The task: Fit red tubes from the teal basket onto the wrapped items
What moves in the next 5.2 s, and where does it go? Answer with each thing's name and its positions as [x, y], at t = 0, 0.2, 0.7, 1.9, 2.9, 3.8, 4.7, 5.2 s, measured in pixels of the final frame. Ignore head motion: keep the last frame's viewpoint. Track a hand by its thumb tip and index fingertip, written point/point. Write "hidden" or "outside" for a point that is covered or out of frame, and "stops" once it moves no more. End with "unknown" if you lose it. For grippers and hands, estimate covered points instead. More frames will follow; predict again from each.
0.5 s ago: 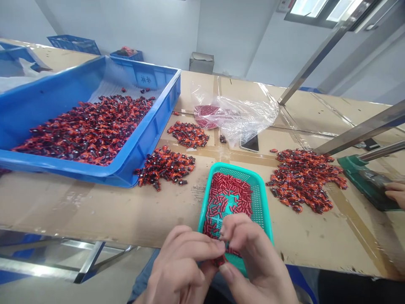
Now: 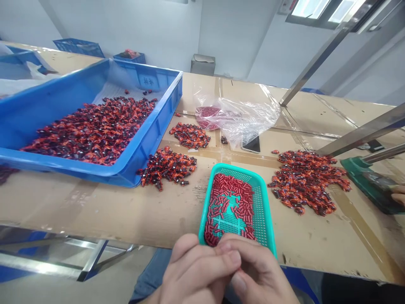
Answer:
red and black wrapped item: [251, 228] [260, 220] hidden hidden hidden hidden hidden hidden
red and black wrapped item: hidden hidden hidden hidden hidden [192, 205] [212, 240] [218, 251]
right hand: [228, 282]/[212, 269] [256, 225]/[250, 221] [268, 202]/[271, 192] [220, 240]/[222, 245] [218, 265]/[209, 250] [232, 218]/[221, 217] [231, 244]/[224, 247] [225, 253]/[223, 255]

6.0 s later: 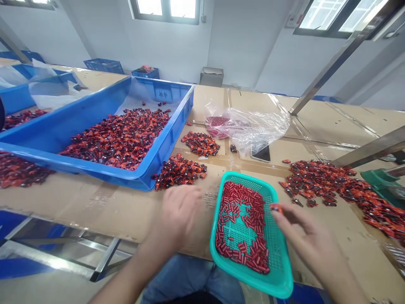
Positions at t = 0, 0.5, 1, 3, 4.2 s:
left hand: [188, 197]/[195, 191] [187, 185]/[193, 187] [206, 231]/[205, 226] [168, 192]/[177, 191] [189, 207]/[190, 208]
right hand: [273, 213]/[269, 212] [284, 198]/[281, 196] [241, 217]/[235, 224] [305, 199]/[308, 203] [252, 219]/[243, 221]

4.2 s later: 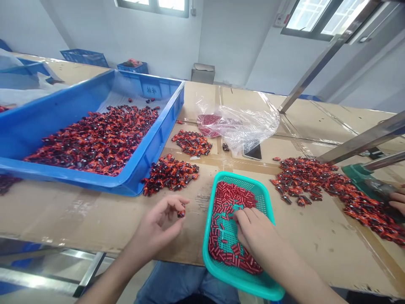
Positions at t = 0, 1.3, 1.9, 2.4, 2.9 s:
red and black wrapped item: [181, 211] [231, 280] hidden hidden hidden
right hand: [245, 220]/[236, 222] [231, 290]/[212, 265] [288, 203]/[286, 194] [247, 228]/[241, 239] [227, 266]/[228, 270]

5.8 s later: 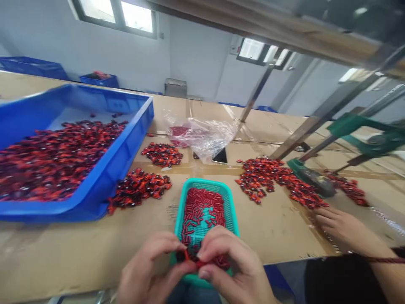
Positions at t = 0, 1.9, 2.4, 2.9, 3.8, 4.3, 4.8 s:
red and black wrapped item: [192, 253] hidden [263, 207] stops
red and black wrapped item: hidden hidden hidden [158, 255] [177, 282] [180, 281] [183, 295]
left hand: [186, 262]/[178, 246] [106, 226]/[121, 207] [121, 214]/[126, 207] [163, 260]/[153, 252] [174, 287]/[165, 285] [174, 281]/[164, 284] [176, 287]/outside

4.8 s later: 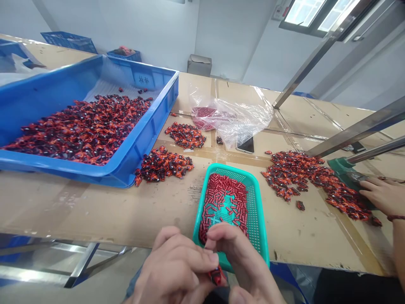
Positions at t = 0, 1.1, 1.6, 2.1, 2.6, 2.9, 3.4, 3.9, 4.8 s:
red and black wrapped item: hidden hidden hidden hidden [162, 210] [184, 237] [202, 246] [216, 259] hidden
red and black wrapped item: hidden hidden hidden hidden [136, 196] [136, 196] [136, 196] [136, 196] [162, 215]
small red tube: hidden hidden hidden hidden [221, 209] [208, 245] hidden hidden hidden
left hand: [207, 265]/[194, 296] [136, 184]/[147, 174] [141, 193]/[152, 186] [143, 193]/[153, 188] [163, 211]/[167, 202] [177, 240]/[186, 220] [202, 256]/[201, 233] [194, 277]/[215, 273] [167, 219]/[168, 210]
right hand: [226, 291]/[211, 246] [262, 206]/[264, 195] [222, 219]/[216, 227] [221, 222]/[212, 225] [229, 213]/[219, 208] [211, 249]/[210, 247] [204, 266]/[200, 269] [213, 277]/[197, 254] [229, 242]/[229, 245]

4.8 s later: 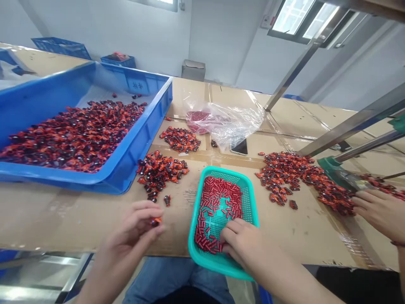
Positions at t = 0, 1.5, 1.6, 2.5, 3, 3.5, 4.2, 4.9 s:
red and black wrapped item: [156, 221] hidden [225, 258] hidden hidden hidden hidden hidden
red and black wrapped item: [167, 200] [167, 200] [167, 200] [187, 229] [195, 240] [195, 236] [198, 243] [212, 267]
right hand: [225, 245]/[225, 248] outside/[200, 298] [229, 269]/[217, 251] [215, 239]/[211, 244] [217, 230]/[211, 232] [213, 237]/[208, 239] [208, 249]/[206, 247] [210, 282]/[216, 260]

